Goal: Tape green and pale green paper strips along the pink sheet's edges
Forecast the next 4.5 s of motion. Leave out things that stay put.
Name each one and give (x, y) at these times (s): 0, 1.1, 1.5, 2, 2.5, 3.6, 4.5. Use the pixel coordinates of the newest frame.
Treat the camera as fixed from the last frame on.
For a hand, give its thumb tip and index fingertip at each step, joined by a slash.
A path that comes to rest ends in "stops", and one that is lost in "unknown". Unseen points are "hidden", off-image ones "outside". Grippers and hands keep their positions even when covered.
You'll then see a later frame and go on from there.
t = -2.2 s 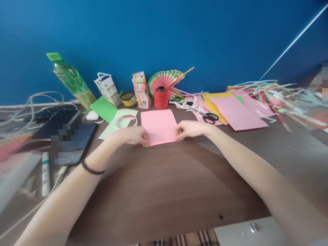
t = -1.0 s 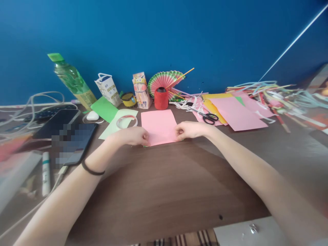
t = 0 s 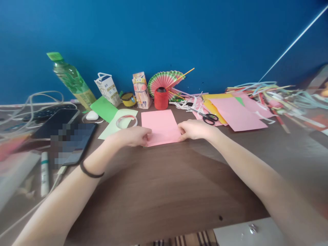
pink paper sheet with green edge strips: (160, 127) (159, 124) (159, 124) (160, 127) (160, 127) (160, 123) (165, 133)
left hand: (146, 145)/(145, 143) (155, 139)/(160, 144) (157, 139)/(162, 144) (150, 141)/(148, 149) (144, 145)/(146, 145) (143, 132)/(142, 137) (144, 114)/(142, 117)
right hand: (178, 141)/(185, 135) (171, 141)/(165, 145) (172, 138)/(165, 145) (179, 137)/(177, 144) (182, 140)/(180, 143) (180, 137)/(181, 137) (181, 112)/(178, 113)

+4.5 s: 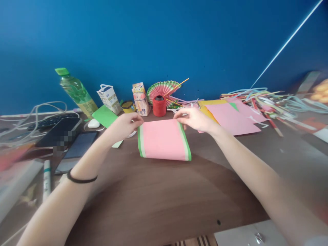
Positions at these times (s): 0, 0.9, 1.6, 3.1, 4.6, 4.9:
pink paper sheet with green edge strips: (163, 139) (164, 158) (168, 164) stops
left hand: (144, 122)/(142, 125) (145, 132)/(146, 134) (148, 138)/(147, 140) (145, 138)/(146, 141) (147, 148)/(149, 150) (152, 152)/(158, 139)
right hand: (177, 120)/(175, 120) (175, 131)/(172, 131) (174, 135)/(175, 136) (178, 134)/(175, 137) (176, 145)/(167, 136) (173, 145)/(162, 137)

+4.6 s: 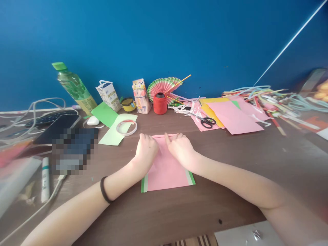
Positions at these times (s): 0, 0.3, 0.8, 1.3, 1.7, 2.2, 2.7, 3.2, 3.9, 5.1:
pink paper sheet with green edge strips: (167, 163) (167, 163) (167, 163) (166, 162) (167, 163) (174, 169) (171, 159) (164, 124) (161, 122) (160, 130)
left hand: (147, 146)/(149, 148) (152, 150)/(159, 136) (150, 148)/(154, 140) (158, 140)/(158, 139) (156, 135)/(156, 137) (157, 140)/(156, 142) (156, 132)/(154, 136) (147, 116)/(148, 112) (149, 130)/(145, 131) (155, 150)/(154, 146)
right hand: (176, 143)/(167, 134) (174, 143)/(163, 135) (177, 141)/(172, 137) (174, 134)/(170, 135) (174, 136)/(173, 136) (172, 139)/(173, 136) (175, 129)/(173, 131) (178, 112)/(173, 111) (177, 130)/(177, 128) (175, 148)/(171, 142)

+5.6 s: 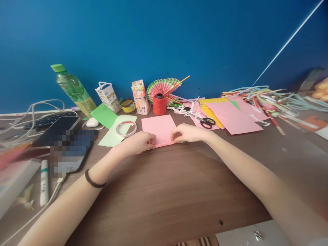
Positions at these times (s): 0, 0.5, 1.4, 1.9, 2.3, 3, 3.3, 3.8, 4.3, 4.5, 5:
left hand: (154, 147)/(152, 148) (153, 144)/(152, 146) (153, 145)/(152, 145) (153, 144)/(160, 143) (153, 144)/(162, 144) (153, 144)/(158, 146) (153, 144)/(155, 147) (151, 144)/(155, 147) (149, 145)/(154, 147) (148, 145)/(154, 147) (148, 146)/(150, 148)
right hand: (175, 142)/(174, 143) (175, 140)/(174, 141) (174, 141)/(175, 141) (173, 141)/(168, 141) (173, 141)/(164, 143) (173, 142)/(168, 145) (174, 142)/(172, 146) (176, 142)/(172, 146) (179, 141)/(171, 144) (180, 141)/(173, 141) (181, 141)/(181, 141)

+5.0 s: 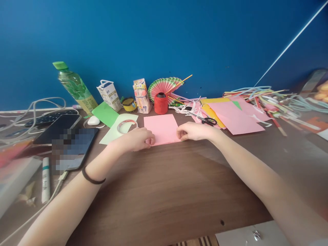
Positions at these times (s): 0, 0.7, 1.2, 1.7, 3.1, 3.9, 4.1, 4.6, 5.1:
pink paper sheet with green edge strips: (162, 129) (162, 129) (162, 127) (163, 126) (167, 160) stops
left hand: (149, 145)/(151, 147) (149, 144)/(149, 145) (146, 137)/(148, 140) (147, 123)/(147, 126) (146, 136)/(147, 139) (144, 136)/(147, 139) (143, 136)/(146, 139) (143, 136)/(147, 140) (141, 145)/(148, 147)
right hand: (182, 140)/(182, 140) (183, 138)/(182, 139) (180, 141)/(180, 138) (182, 119)/(176, 122) (176, 134)/(175, 135) (178, 132)/(175, 136) (179, 132)/(176, 136) (182, 135)/(178, 139) (185, 137)/(182, 140)

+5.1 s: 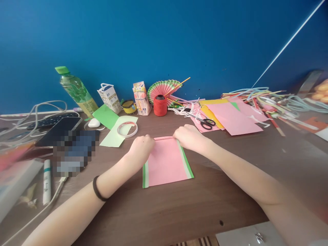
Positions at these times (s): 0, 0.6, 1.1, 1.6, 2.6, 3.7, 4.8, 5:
pink paper sheet with green edge strips: (167, 161) (167, 161) (167, 161) (166, 161) (167, 150) (161, 133) (163, 136) (163, 136)
left hand: (141, 147)/(147, 148) (151, 148)/(157, 140) (148, 149)/(151, 141) (152, 139)/(152, 140) (149, 129)/(153, 132) (151, 142)/(149, 146) (155, 151)/(151, 151) (155, 151)/(151, 151)
right hand: (184, 138)/(181, 142) (172, 142)/(164, 138) (177, 139)/(173, 141) (171, 138)/(170, 138) (173, 125)/(171, 127) (175, 137)/(176, 139) (177, 147)/(180, 146) (177, 147)/(180, 146)

